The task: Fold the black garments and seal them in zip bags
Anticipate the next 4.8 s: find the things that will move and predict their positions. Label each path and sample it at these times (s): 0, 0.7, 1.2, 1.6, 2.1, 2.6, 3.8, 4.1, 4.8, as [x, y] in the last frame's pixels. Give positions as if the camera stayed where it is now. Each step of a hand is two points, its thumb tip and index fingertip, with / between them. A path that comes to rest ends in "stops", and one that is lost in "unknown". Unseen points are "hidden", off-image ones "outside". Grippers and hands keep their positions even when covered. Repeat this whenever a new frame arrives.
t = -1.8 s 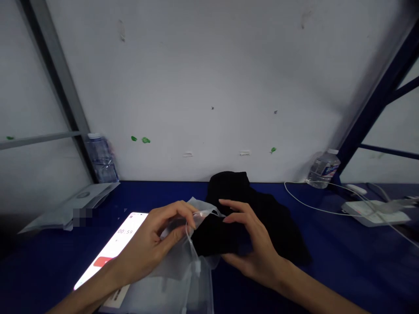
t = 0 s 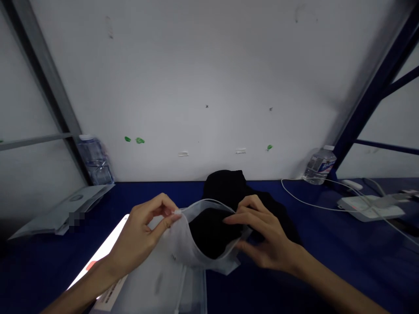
folded black garment: [213, 233] [208, 247] [208, 246] [211, 245] [209, 245] [206, 243] [204, 240] [204, 239] [201, 234]
frosted zip bag: [204, 249] [206, 257] [210, 257] [213, 258] [213, 257] [209, 255] [205, 256] [205, 255] [200, 253]
left hand: [180, 212]/[175, 218] [175, 268]/[206, 238] [200, 279]/[199, 258] [192, 266]/[210, 253] [191, 250]/[201, 261] [191, 260]/[190, 259] [191, 253]/[183, 253] [189, 254]/[184, 255] [187, 253]/[191, 246]
right hand: [231, 244]/[226, 223] [227, 254]/[222, 227] [224, 246]/[227, 242] [225, 247]/[227, 238] [223, 250]/[228, 250] [221, 248]/[224, 247] [218, 249]/[218, 245] [221, 248]/[219, 250] [216, 250]/[217, 238]

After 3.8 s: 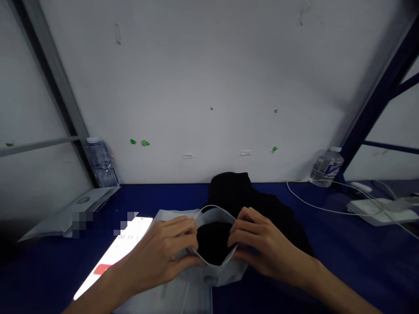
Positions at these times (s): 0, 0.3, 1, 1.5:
left hand: [202, 256]/[193, 256] [199, 257]/[195, 258] [198, 256]/[201, 249] [198, 250]/[183, 249]
right hand: [229, 252]/[228, 248] [232, 251]/[230, 254] [226, 253]/[227, 241] [228, 244]/[222, 234]

